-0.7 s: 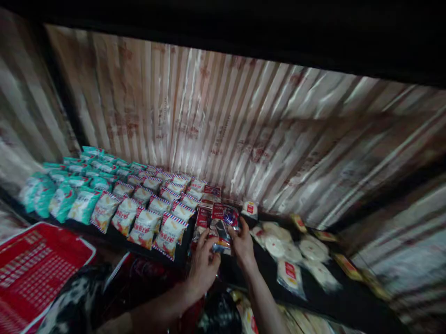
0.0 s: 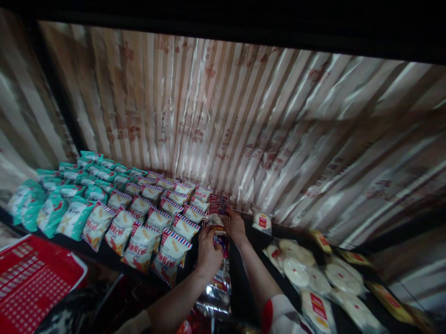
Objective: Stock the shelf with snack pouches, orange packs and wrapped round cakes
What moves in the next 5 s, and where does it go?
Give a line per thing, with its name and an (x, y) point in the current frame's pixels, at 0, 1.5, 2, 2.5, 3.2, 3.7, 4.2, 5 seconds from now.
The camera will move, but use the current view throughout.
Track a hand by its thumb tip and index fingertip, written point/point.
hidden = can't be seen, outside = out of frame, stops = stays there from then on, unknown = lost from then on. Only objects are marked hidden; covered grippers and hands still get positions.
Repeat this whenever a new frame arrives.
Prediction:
red and silver snack pouch: hidden outside (158, 331) (164, 322) outside outside (227, 333) (219, 233)
left hand: (214, 246)/(217, 230) outside unknown
right hand: (226, 217)/(223, 210) outside unknown

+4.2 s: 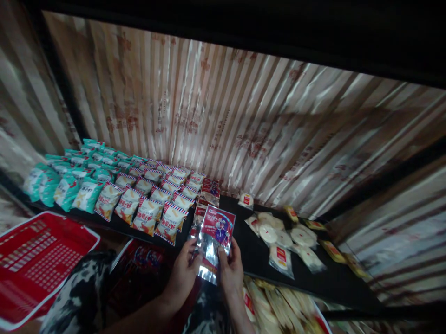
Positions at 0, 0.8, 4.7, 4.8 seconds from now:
red and silver snack pouch: (213, 243) (210, 200) stops
left hand: (198, 255)/(197, 240) (203, 225)/(212, 215) outside outside
right hand: (222, 246)/(229, 236) (218, 205)/(218, 201) (195, 278)/(196, 263) (199, 280)/(199, 265)

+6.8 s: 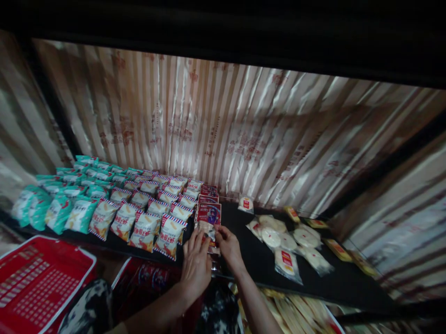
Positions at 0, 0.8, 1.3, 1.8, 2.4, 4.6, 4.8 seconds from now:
left hand: (204, 257)/(210, 238) (209, 238)/(210, 225) (208, 240)/(206, 224) (207, 241)/(205, 226) (209, 240)/(207, 225) (167, 282)/(163, 283) (166, 291)/(167, 295)
right hand: (215, 231)/(212, 228) (216, 227)/(211, 221) (203, 212)/(201, 206) (203, 213)/(202, 208) (210, 212)/(208, 209) (171, 319)/(173, 295) unknown

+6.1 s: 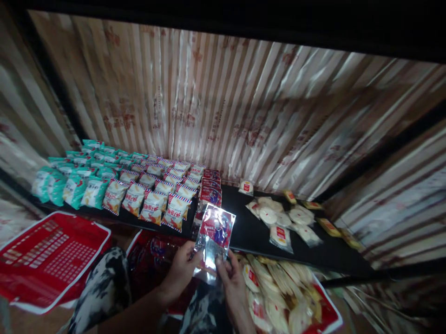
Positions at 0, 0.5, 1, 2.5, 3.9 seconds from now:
red and silver snack pouch: (213, 243) (226, 198) (225, 191) (213, 201) (211, 203)
left hand: (203, 251)/(203, 250) (215, 226)/(223, 213) (200, 224)/(209, 217) (202, 233)/(208, 216) (204, 229)/(208, 217)
right hand: (219, 257)/(222, 245) (232, 203)/(238, 197) (231, 192)/(235, 188) (221, 202)/(224, 196) (209, 201)/(207, 195)

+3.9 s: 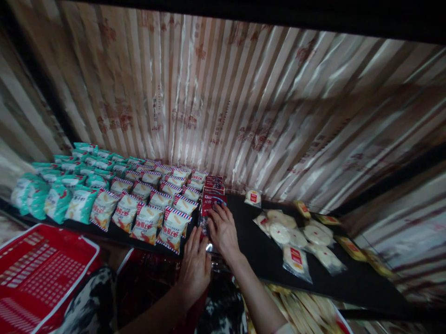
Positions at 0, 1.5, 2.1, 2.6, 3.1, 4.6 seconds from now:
red and silver snack pouch: hidden hidden hidden (172, 289) (175, 289) (224, 264)
left hand: (205, 254)/(210, 238) (203, 255)/(210, 235) (195, 275)/(203, 252) (146, 286)/(151, 275) unknown
right hand: (212, 219)/(209, 211) (205, 208)/(207, 201) (200, 234)/(198, 221) (162, 307)/(157, 300) (170, 300)/(160, 301) (236, 266)/(230, 253)

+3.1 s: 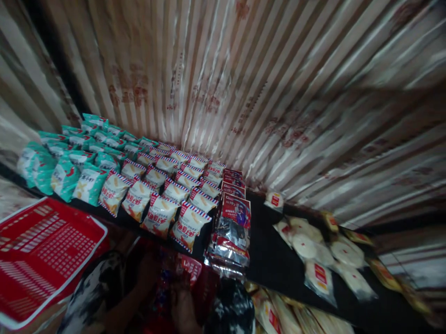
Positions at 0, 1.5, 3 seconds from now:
red and silver snack pouch: (180, 280) (244, 275) (230, 195)
right hand: (177, 293)/(166, 291) (276, 299)/(259, 273) (243, 201)/(242, 196)

